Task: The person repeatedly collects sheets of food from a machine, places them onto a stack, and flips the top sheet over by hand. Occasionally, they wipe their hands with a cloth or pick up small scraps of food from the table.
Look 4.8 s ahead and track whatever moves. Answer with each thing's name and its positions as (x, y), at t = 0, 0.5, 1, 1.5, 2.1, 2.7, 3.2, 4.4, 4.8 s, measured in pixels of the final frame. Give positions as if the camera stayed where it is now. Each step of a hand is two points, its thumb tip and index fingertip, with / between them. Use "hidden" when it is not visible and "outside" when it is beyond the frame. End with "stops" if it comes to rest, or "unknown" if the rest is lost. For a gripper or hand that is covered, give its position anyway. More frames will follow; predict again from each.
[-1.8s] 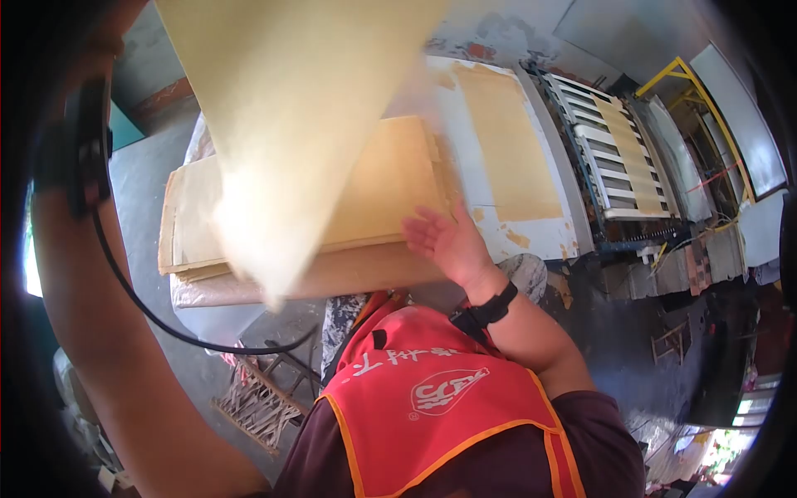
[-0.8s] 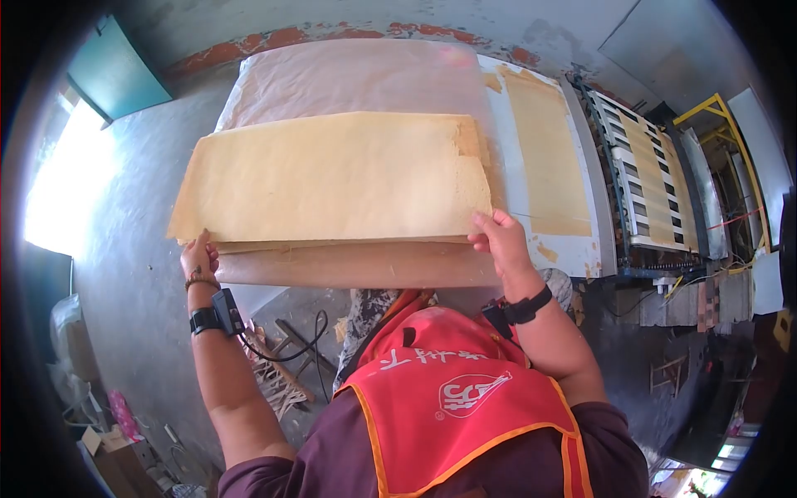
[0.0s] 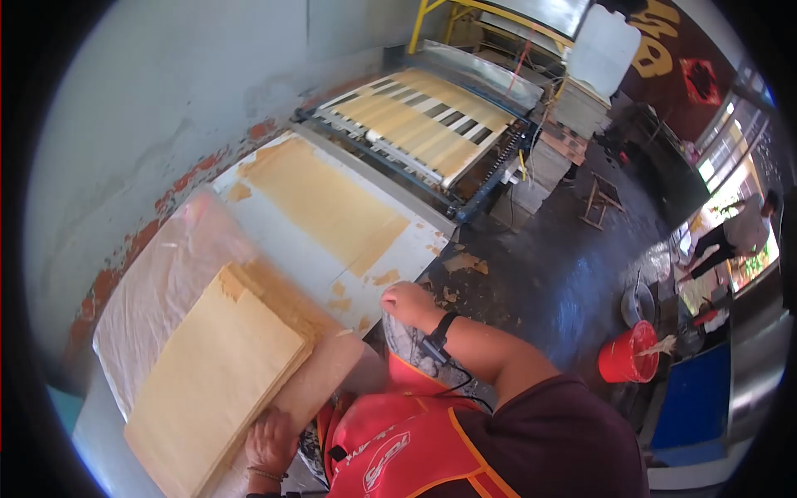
yellow tofu skin sheet: (324, 205) (324, 205) (324, 205) (324, 205) (324, 205) (328, 209) (345, 220) (194, 327) (217, 386)
left hand: (295, 441)/(285, 419) (300, 442)/(289, 415) (299, 441)/(290, 416) (299, 440)/(288, 415) (302, 432)/(290, 410) (302, 429)/(288, 411) (317, 405)/(312, 387) (110, 439)/(112, 431) (175, 492)/(179, 490)
right hand: (386, 301)/(388, 301) (383, 303)/(386, 307) (382, 301)/(388, 306) (382, 301)/(387, 304) (409, 243)/(402, 256) (386, 224)/(378, 237) (399, 241)/(394, 241) (301, 249)/(287, 257) (254, 320)/(259, 310)

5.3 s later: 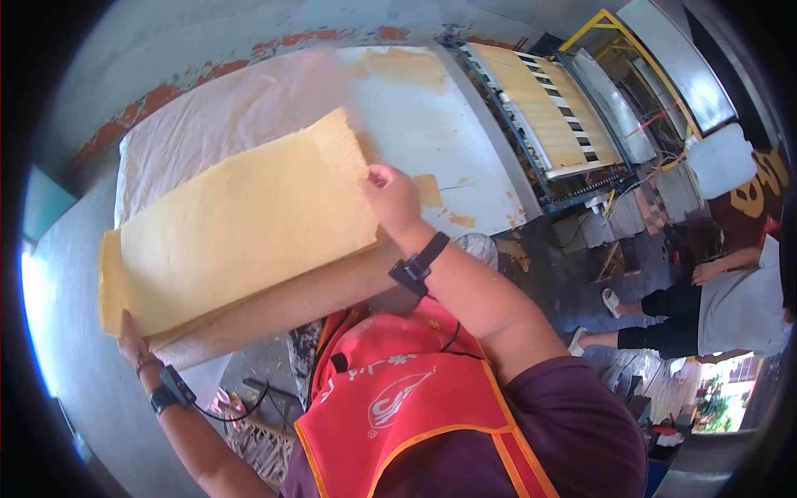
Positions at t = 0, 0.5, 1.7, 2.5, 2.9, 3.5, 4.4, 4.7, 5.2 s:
yellow tofu skin sheet: (249, 227) (238, 229) (280, 137) (212, 248) (221, 239) (227, 235) (237, 219) stops
narrow tofu skin strip: hidden hidden hidden (346, 196) (353, 231) (351, 216) stops
left hand: (126, 312)/(129, 317) (174, 263)/(164, 247) (188, 7)/outside (120, 319)/(129, 318) (144, 327)/(146, 320) (175, 304)/(178, 302) (290, 312)/(294, 326) (303, 300)/(307, 318) (305, 298)/(310, 317)
right hand: (364, 182)/(369, 174) (346, 179)/(352, 166) (367, 181)/(348, 169) (326, 238)/(324, 242) (345, 199)/(342, 202) (344, 187)/(339, 193) (488, 199)/(480, 200) (489, 201)/(473, 199) (501, 198)/(472, 199)

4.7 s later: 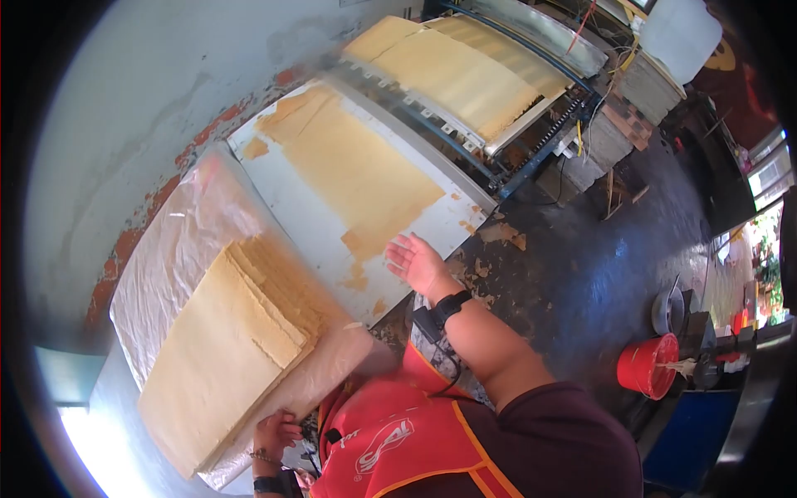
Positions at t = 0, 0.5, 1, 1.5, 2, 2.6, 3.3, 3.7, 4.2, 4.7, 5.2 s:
yellow tofu skin sheet: (351, 168) (351, 168) (361, 176) (357, 175) (383, 195) (354, 228) (177, 296) (193, 390) (190, 390) (203, 384) (201, 333)
left hand: (279, 412)/(292, 421) (280, 410)/(294, 420) (323, 344)/(328, 352) (361, 252)/(351, 243) (355, 230)/(358, 193) (369, 273)/(379, 258) (99, 393)/(98, 380) (178, 463)/(182, 461) (176, 459)/(177, 454) (191, 440)/(197, 433) (212, 458)/(216, 454)
right hand: (413, 236)/(399, 239) (437, 215)/(411, 226) (419, 207)/(401, 220) (407, 196)/(400, 205) (421, 215)/(416, 219) (438, 260)/(418, 274) (351, 302)/(347, 298) (317, 318)/(317, 316) (343, 317)/(342, 315) (404, 255)/(404, 250) (371, 288)/(368, 253)

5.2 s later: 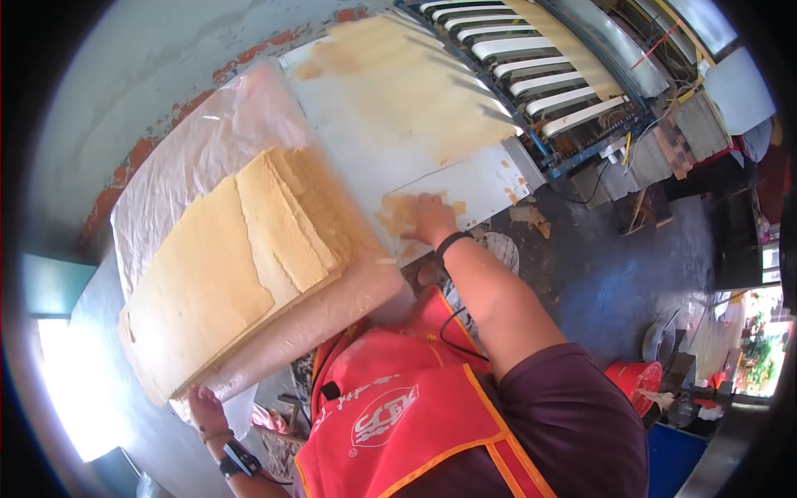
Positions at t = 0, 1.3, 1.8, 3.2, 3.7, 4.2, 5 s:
yellow tofu skin sheet: (417, 93) (417, 93) (417, 93) (399, 99) (392, 1) (94, 119) (123, 431)
left hand: (190, 386)/(195, 382) (238, 223)/(249, 224) (329, 64)/(323, 73) (352, 42)/(347, 48) outside unknown
right hand: (408, 229)/(414, 193) (477, 158)/(479, 160) (491, 161)/(492, 151) (492, 159)/(492, 149) (495, 164)/(495, 153) (475, 182)/(474, 175) (315, 246)/(306, 249)

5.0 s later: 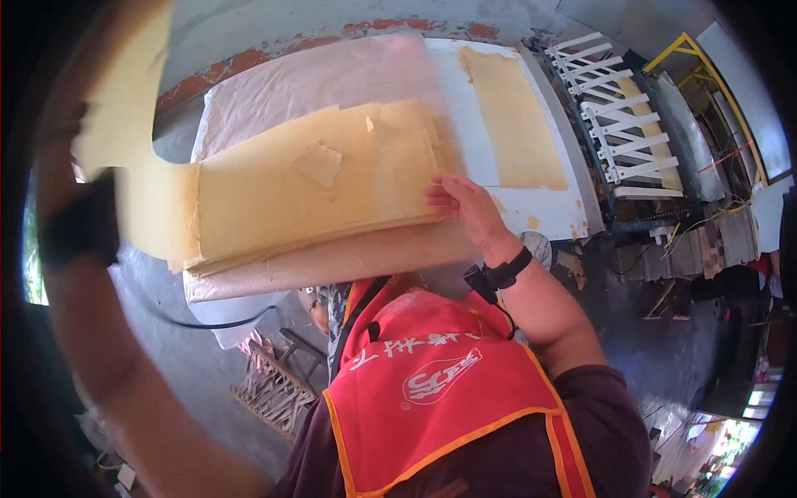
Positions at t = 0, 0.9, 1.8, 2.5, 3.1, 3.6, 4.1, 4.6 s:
yellow tofu skin sheet: (212, 199) (278, 196) (293, 194) (293, 199) (381, 151) stops
ragged tofu skin piece: hidden (342, 169) (342, 169) (306, 159) (220, 169) (202, 232) (195, 225) (193, 212)
rectangular tofu skin piece: hidden hidden hidden hidden (265, 184) (269, 182) (272, 182) (312, 163)
left hand: (147, 13)/(133, 10) (249, 250)/(245, 222) (258, 227)/(262, 205) (244, 149)/(248, 145) (186, 155)/(184, 150) (159, 215)/(164, 215) (173, 230)/(170, 219) (283, 168)/(270, 140)
right hand: (452, 179)/(437, 181) (429, 185)/(431, 174) (430, 173)/(439, 156) (424, 167)/(423, 166) (296, 216)/(279, 177) (319, 184)/(309, 175) (328, 177)/(317, 166) (382, 148)/(383, 138)

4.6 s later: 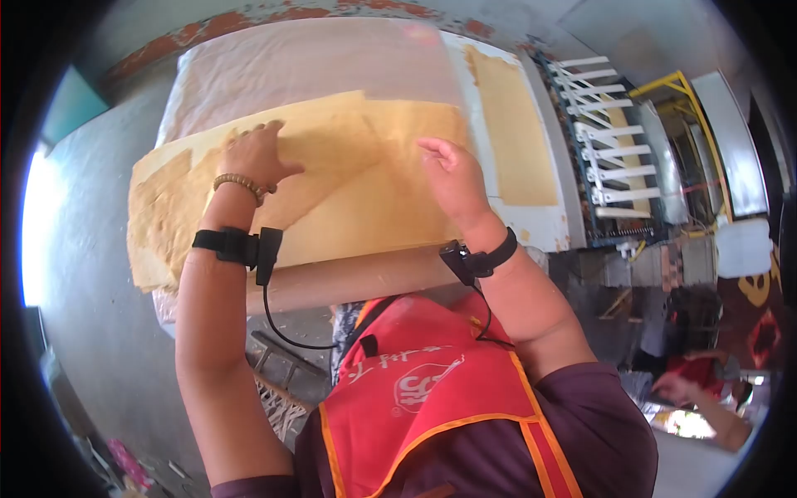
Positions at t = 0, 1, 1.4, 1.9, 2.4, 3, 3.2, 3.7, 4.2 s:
rectangular tofu skin piece: (330, 162) (409, 178) (402, 152) (310, 171) (247, 186) (276, 180) (281, 182) (288, 167) (288, 167)
left hand: (291, 164)/(276, 124) (387, 177)/(359, 161) (375, 158)/(354, 157) (269, 157)/(262, 164) (204, 170)/(207, 181) (243, 164)/(236, 172) (248, 170)/(242, 175) (334, 205)/(336, 205) (525, 199)/(516, 201)
right hand: (428, 160)/(426, 147) (445, 164)/(447, 161) (449, 155)/(442, 149) (386, 177)/(375, 174) (371, 216)/(366, 212) (353, 238)/(343, 223) (354, 238)/(345, 221) (532, 205)/(523, 200) (548, 217)/(526, 215)

